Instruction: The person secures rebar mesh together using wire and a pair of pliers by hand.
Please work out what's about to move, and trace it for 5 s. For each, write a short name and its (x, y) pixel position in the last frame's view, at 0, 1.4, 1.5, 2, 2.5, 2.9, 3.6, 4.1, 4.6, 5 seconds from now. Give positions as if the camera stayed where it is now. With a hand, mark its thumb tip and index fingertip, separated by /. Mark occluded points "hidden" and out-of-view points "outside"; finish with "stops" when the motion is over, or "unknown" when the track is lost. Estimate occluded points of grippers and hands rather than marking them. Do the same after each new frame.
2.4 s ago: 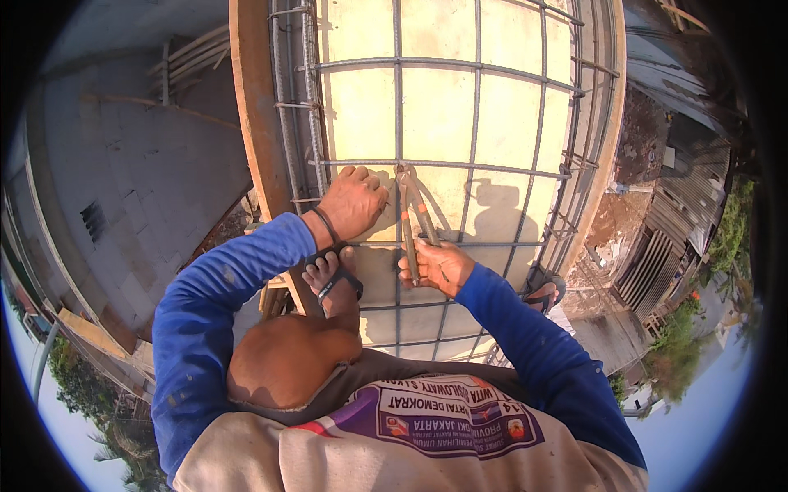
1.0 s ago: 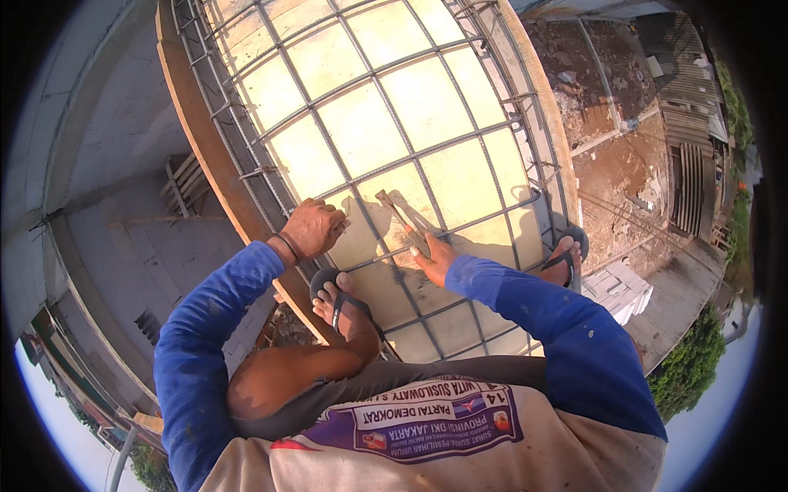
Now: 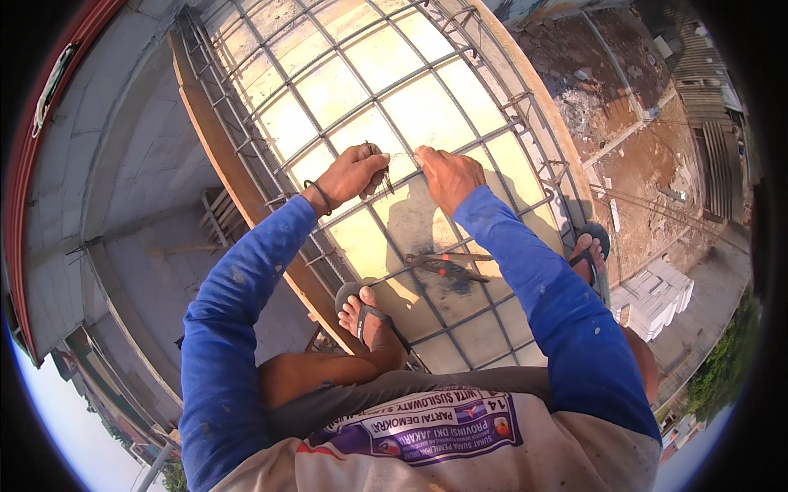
bundle of thin tie wire: (379, 172) (484, 159) (485, 161) (478, 162) (502, 200) (482, 184) hidden hidden hidden hidden
left hand: (385, 156)/(381, 172) (414, 170)/(409, 167) (410, 172)/(406, 169) (412, 174)/(405, 171) (478, 130)/(470, 120) (494, 120)/(494, 106) (496, 120)/(491, 102) (493, 115)/(498, 111) (494, 98)/(496, 112) (495, 84)/(494, 107)
right hand: (424, 164)/(423, 159) (486, 170)/(488, 177) (488, 167)/(489, 178) (480, 166)/(489, 171) (513, 152)/(509, 154) (506, 140)/(505, 137) (500, 123)/(500, 122) (499, 116)/(501, 113) (498, 109)/(500, 114) (491, 112)/(499, 120)

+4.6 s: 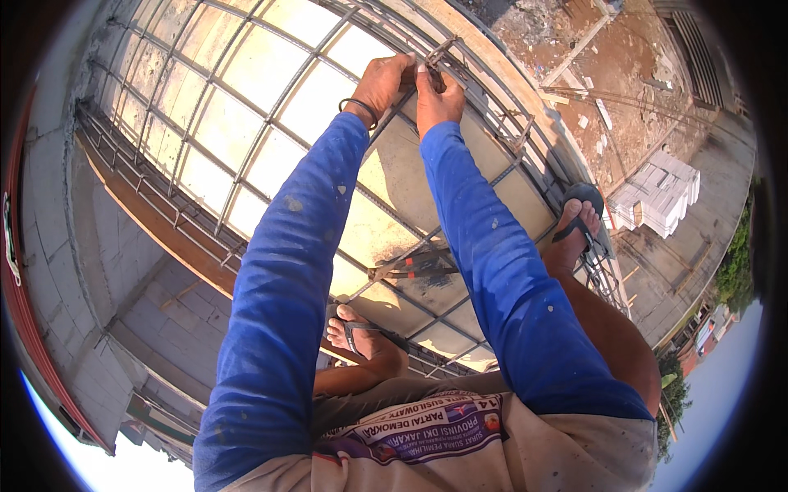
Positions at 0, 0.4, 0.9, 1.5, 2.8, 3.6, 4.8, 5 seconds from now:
rusty pliers with orange bands: (410, 267) (410, 267) (410, 267) (410, 267) (410, 267) (412, 266) (472, 122) (473, 118)
bundle of thin tie wire: hidden hidden hidden hidden (426, 126) (436, 146) stops
left hand: (411, 58)/(421, 72) (407, 39)/(418, 65) (427, 68)/(426, 62) (432, 73)/(426, 67) stops
right hand: (422, 68)/(430, 70) (416, 73)/(432, 75) (434, 74)/(438, 73) (438, 85)/(436, 82) (443, 79)/(440, 81) (445, 275)/(439, 262) (471, 175)/(482, 163) (470, 170)/(483, 162)

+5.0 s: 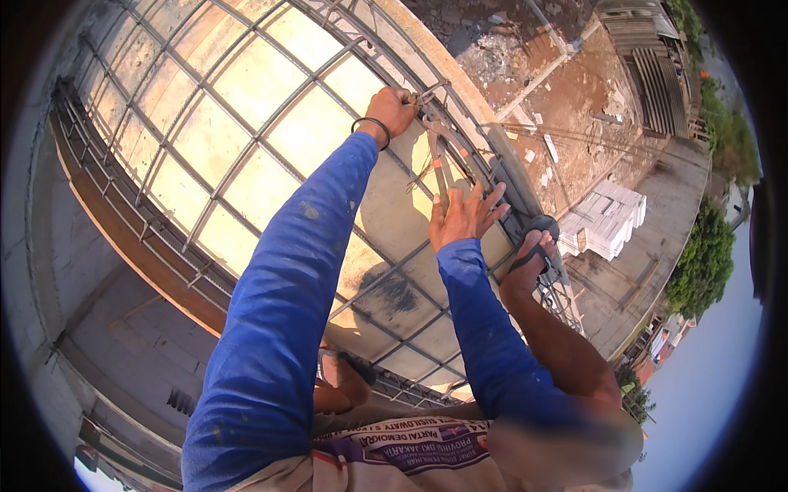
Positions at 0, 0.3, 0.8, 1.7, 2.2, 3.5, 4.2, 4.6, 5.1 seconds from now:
left hand: (413, 109)/(413, 111) (413, 109)/(415, 110) (414, 108)/(414, 111) (413, 109)/(412, 108) (448, 129)/(445, 143) (454, 136)/(452, 148) (449, 131)/(453, 139) (449, 134)/(449, 142) (448, 136)/(442, 153)
right hand: (441, 202)/(452, 196) (435, 204)/(446, 199) (432, 201)/(442, 195) (451, 190)/(453, 183) (449, 191)/(445, 186) (449, 194)/(449, 182) (459, 178)/(450, 182) (451, 192)/(443, 192) (438, 188)/(442, 193)

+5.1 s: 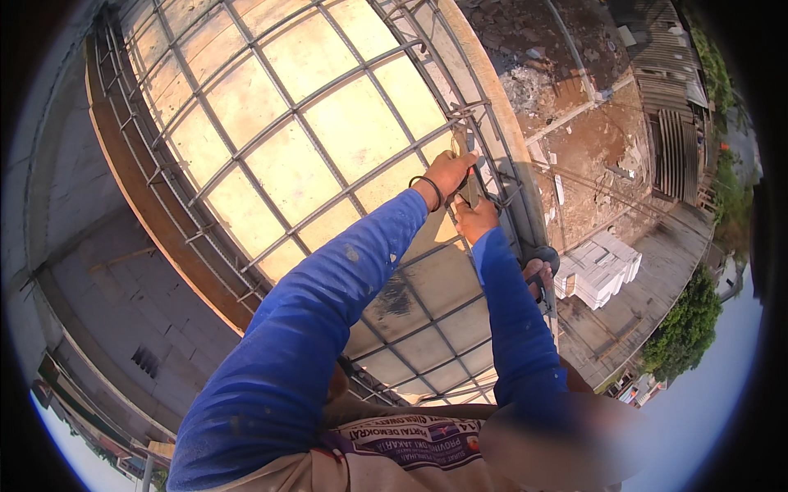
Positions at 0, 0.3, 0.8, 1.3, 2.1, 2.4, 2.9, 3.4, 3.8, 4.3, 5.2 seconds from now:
rusty pliers with orange bands: (468, 170) (469, 170) (456, 174) (463, 180) (396, 302) (389, 274) (372, 304) (365, 288) (377, 312) stops
bundle of thin tie wire: hidden hidden hidden (350, 149) (262, 261) (206, 232) (231, 235) (256, 238) (276, 240) (291, 242) (432, 233)
left hand: (477, 153)/(466, 168) (477, 152)/(468, 168) (458, 153)/(446, 164) (350, 165)/(333, 175) (262, 254)/(255, 254) (210, 236)/(209, 243) (258, 264)/(249, 263) (259, 259)/(258, 253) (276, 245)/(267, 254) (292, 194)/(322, 203) (311, 283)/(301, 288)
right hand: (455, 201)/(457, 206) (461, 197)/(462, 203) (445, 197)/(440, 205) (442, 203)/(452, 191) (427, 298)/(410, 282) (419, 282)/(407, 256) (405, 306)/(386, 285) (399, 297)/(381, 274) (407, 309)/(392, 291) (313, 258)/(320, 238) (431, 235)/(447, 218)

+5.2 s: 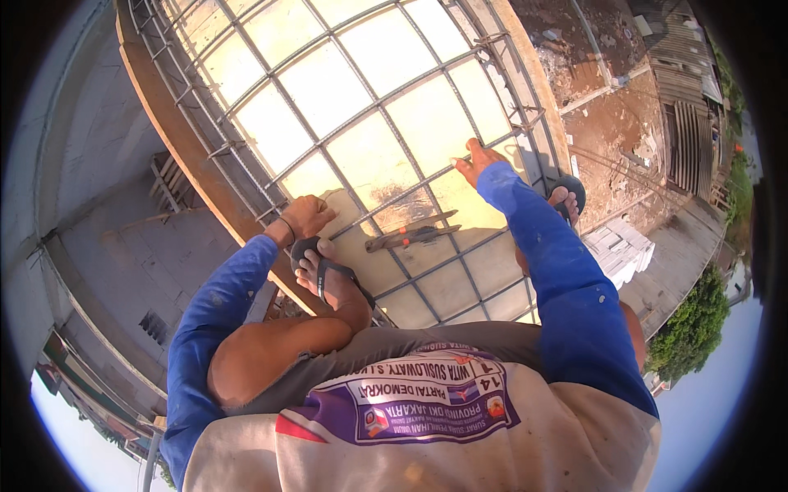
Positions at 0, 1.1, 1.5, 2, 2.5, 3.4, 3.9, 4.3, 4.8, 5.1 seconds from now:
bundle of thin tie wire: (459, 160) (309, 151) (338, 172) (328, 168) (476, 86) (465, 75) (460, 82) (458, 83) hidden hidden
left hand: (336, 206)/(324, 216) (292, 140)/(296, 136) (328, 182)/(327, 176) (325, 180)/(324, 189) (399, 76)/(384, 79) (430, 51)/(416, 57) stops
right hand: (459, 161)/(474, 147) (319, 164)/(324, 162) (348, 148)/(348, 152) (343, 150)/(342, 124) (491, 97)/(492, 99) (486, 86)/(485, 83) (478, 89)/(473, 87) (463, 81)/(462, 80) (455, 79)/(458, 79) (448, 77)/(452, 80)

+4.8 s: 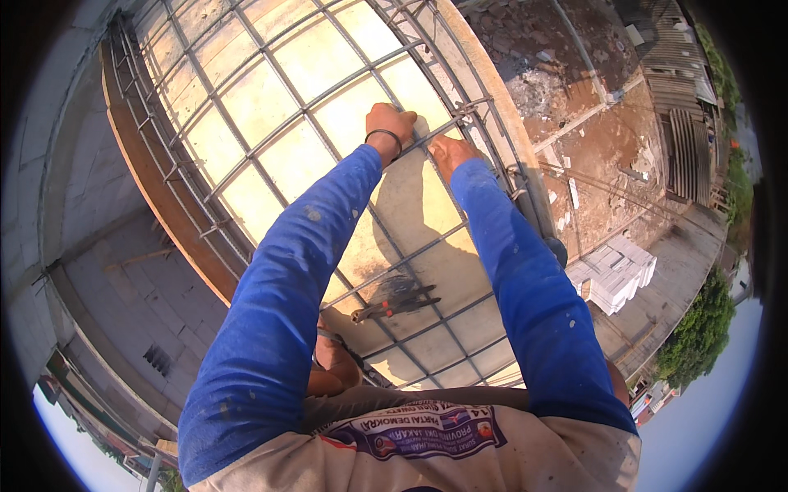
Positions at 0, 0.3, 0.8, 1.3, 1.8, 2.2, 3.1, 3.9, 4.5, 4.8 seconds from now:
left hand: (408, 117)/(397, 122) (404, 117)/(394, 121) (401, 138)/(402, 128) (414, 141)/(413, 134) (412, 143)/(406, 140) (415, 139)/(409, 138) (420, 148)/(409, 143) (413, 147)/(422, 139) (425, 147)/(427, 144) (425, 145)/(424, 146)
right hand: (434, 147)/(438, 146) (427, 145)/(432, 146) (428, 142)/(433, 143) (436, 141)/(439, 140) (434, 147)/(438, 150) (437, 146)/(438, 145) (433, 148)/(433, 147) (447, 156)/(451, 153) (429, 139)/(431, 134) (440, 132)/(443, 124)

